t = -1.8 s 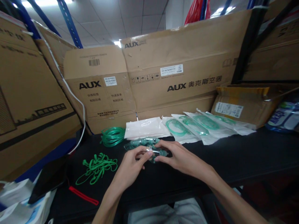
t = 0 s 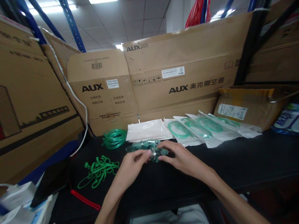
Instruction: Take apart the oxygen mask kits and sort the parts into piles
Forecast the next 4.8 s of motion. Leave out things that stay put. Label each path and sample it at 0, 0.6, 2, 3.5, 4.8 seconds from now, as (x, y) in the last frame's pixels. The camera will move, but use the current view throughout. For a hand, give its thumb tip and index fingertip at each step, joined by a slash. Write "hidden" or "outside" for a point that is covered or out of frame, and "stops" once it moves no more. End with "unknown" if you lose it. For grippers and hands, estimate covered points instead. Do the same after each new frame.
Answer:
clear green oxygen mask: (158, 154) (158, 159) (163, 161) (165, 155) (160, 141)
metal nose clip: (154, 153) (153, 157) (158, 152) (141, 165) (131, 175)
left hand: (150, 150)/(153, 154) (153, 155)/(153, 153) (158, 154)/(158, 154) (141, 167)/(143, 162) (153, 145)/(155, 140)
right hand: (159, 158)/(156, 149) (155, 156)/(151, 150) (161, 150)/(156, 157) (161, 157)/(159, 154) (162, 144)/(160, 137)

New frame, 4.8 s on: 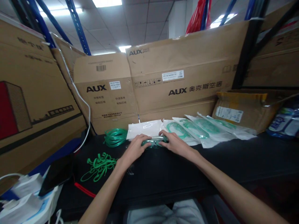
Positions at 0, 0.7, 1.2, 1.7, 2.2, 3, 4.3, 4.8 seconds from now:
white and clear plastic pouch: (234, 128) (234, 128) (223, 123) (195, 123) (148, 121) (155, 121) (150, 129) (146, 129)
coiled green tubing: (226, 124) (226, 124) (193, 121) (166, 119) (144, 117) (157, 120) (165, 170) (163, 170)
clear green oxygen mask: hidden hidden hidden hidden (155, 118) (166, 120) (173, 160) (172, 163)
green elastic strap: hidden hidden hidden hidden (154, 117) (164, 117) (175, 167) (175, 170)
left hand: (151, 143)/(153, 140) (150, 143)/(152, 136) (161, 148)/(163, 140) (174, 122)/(175, 118) (146, 122)/(144, 117) (140, 118)/(145, 120) (155, 127)/(153, 124) (161, 137)/(159, 140)
right hand: (160, 143)/(158, 137) (171, 129)/(168, 124) (207, 118)/(209, 114) unknown

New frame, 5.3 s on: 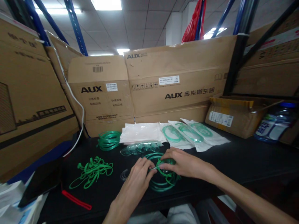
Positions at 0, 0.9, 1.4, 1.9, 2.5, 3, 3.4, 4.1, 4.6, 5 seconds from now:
coiled green tubing: (159, 172) (162, 171) (163, 167) (167, 172) (164, 179) (139, 148) (106, 126) (108, 137) stops
clear green oxygen mask: (167, 167) (172, 163) (197, 160) (197, 166) (191, 173) (191, 168) (191, 168) (152, 149) (155, 151) (172, 145)
green elastic strap: (168, 174) (164, 164) (195, 166) (194, 172) (188, 179) (191, 176) (191, 176) (154, 156) (151, 159) (157, 151)
left hand: (155, 169)/(155, 170) (157, 164)/(162, 166) (161, 171)/(166, 172) (158, 161)/(152, 151) (153, 167)/(152, 165) (126, 140)/(131, 138) (97, 126)/(96, 125) (144, 147)/(144, 149) (141, 145)/(140, 152) (139, 146)/(138, 155)
right hand: (161, 167)/(160, 161) (166, 165)/(163, 165) (186, 153)/(188, 161) (185, 157)/(187, 163) (180, 164)/(182, 171) (184, 156)/(182, 163) (184, 157)/(182, 164) (151, 143)/(146, 143) (154, 151)/(152, 149) (171, 141)/(168, 141)

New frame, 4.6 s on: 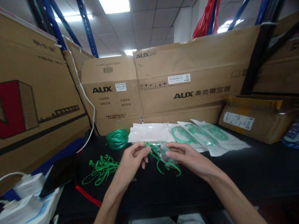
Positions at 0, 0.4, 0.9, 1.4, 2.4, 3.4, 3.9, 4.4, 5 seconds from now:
clear green oxygen mask: (165, 153) (185, 148) (173, 152) (182, 153) (180, 161) (185, 154) (177, 160) (184, 144) (164, 157)
green elastic strap: (161, 162) (168, 154) (174, 164) (165, 163) (168, 170) (171, 176) (174, 180) (107, 159) (111, 164)
left hand: (151, 146)/(150, 153) (148, 147)/(147, 156) (169, 164)/(169, 162) (159, 159)/(161, 162) (167, 163)/(169, 156) (168, 167)/(168, 164) (170, 168)/(170, 172) (103, 139)/(101, 140) (145, 155)/(143, 154)
right hand: (166, 154)/(162, 151) (184, 144)/(180, 143) (169, 155)/(168, 146) (175, 157)/(173, 146) (175, 165)/(170, 154) (182, 158)/(176, 146) (172, 162)/(169, 150) (178, 147)/(176, 136) (161, 152)/(163, 148)

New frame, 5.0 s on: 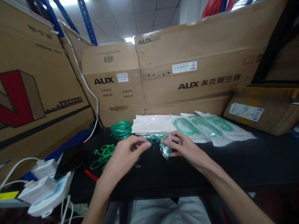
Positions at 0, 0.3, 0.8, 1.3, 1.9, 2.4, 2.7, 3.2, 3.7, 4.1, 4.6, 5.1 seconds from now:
clear green oxygen mask: (167, 146) (168, 143) (163, 146) (164, 151) (166, 148) (165, 149) (168, 150) (169, 152) (165, 148) (166, 147) (188, 131) (173, 131)
metal nose clip: (163, 142) (163, 147) (159, 146) (160, 150) (162, 143) (161, 142) (163, 144) (164, 148) (157, 148) (150, 142) hidden hidden
left hand: (148, 144)/(146, 143) (163, 149)/(166, 148) (159, 144)/(161, 143) (160, 146)/(159, 145) (161, 145)/(161, 146) (162, 145)/(163, 147) (164, 145)/(165, 148) (165, 149)/(166, 143) (160, 151)/(162, 143) (153, 146)/(154, 140) (143, 165)/(144, 159) (160, 138)/(162, 133)
right hand: (163, 141)/(165, 138) (165, 137)/(162, 133) (162, 143)/(158, 142) (161, 148)/(158, 147) (163, 143)/(158, 140) (165, 144)/(158, 142) (167, 144)/(160, 145) (166, 144)/(162, 149) (164, 153)/(160, 143) (165, 149)/(163, 144) (184, 133)/(182, 126) (175, 133)/(172, 127)

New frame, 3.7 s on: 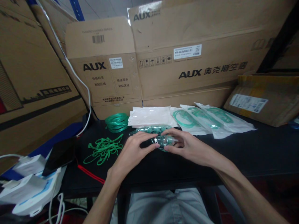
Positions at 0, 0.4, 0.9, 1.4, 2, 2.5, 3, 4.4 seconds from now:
clear green oxygen mask: (165, 142) (165, 141) (191, 123) (173, 124) (164, 131) (167, 131) (167, 131) hidden
metal nose clip: (156, 141) (148, 135) hidden hidden (133, 158) stops
white and clear plastic pouch: (226, 119) (226, 119) (226, 119) (226, 119) (226, 119) (226, 119) (222, 106) (152, 106)
oxygen mask with coiled green tubing and strap: (221, 116) (221, 116) (221, 116) (221, 116) (221, 116) (221, 116) hidden (153, 106)
left hand: (158, 145)/(161, 136) (151, 140)/(153, 133) (140, 159)/(141, 153) (158, 131)/(161, 125) (158, 130)/(160, 127) (158, 129)/(160, 125) (156, 119)/(160, 119) unknown
right hand: (163, 147)/(159, 137) (164, 143)/(162, 137) (186, 126)/(183, 118) (175, 126)/(171, 119) (171, 133)/(165, 128) (187, 112)/(183, 111) (225, 104)/(223, 106) (164, 107)/(164, 109)

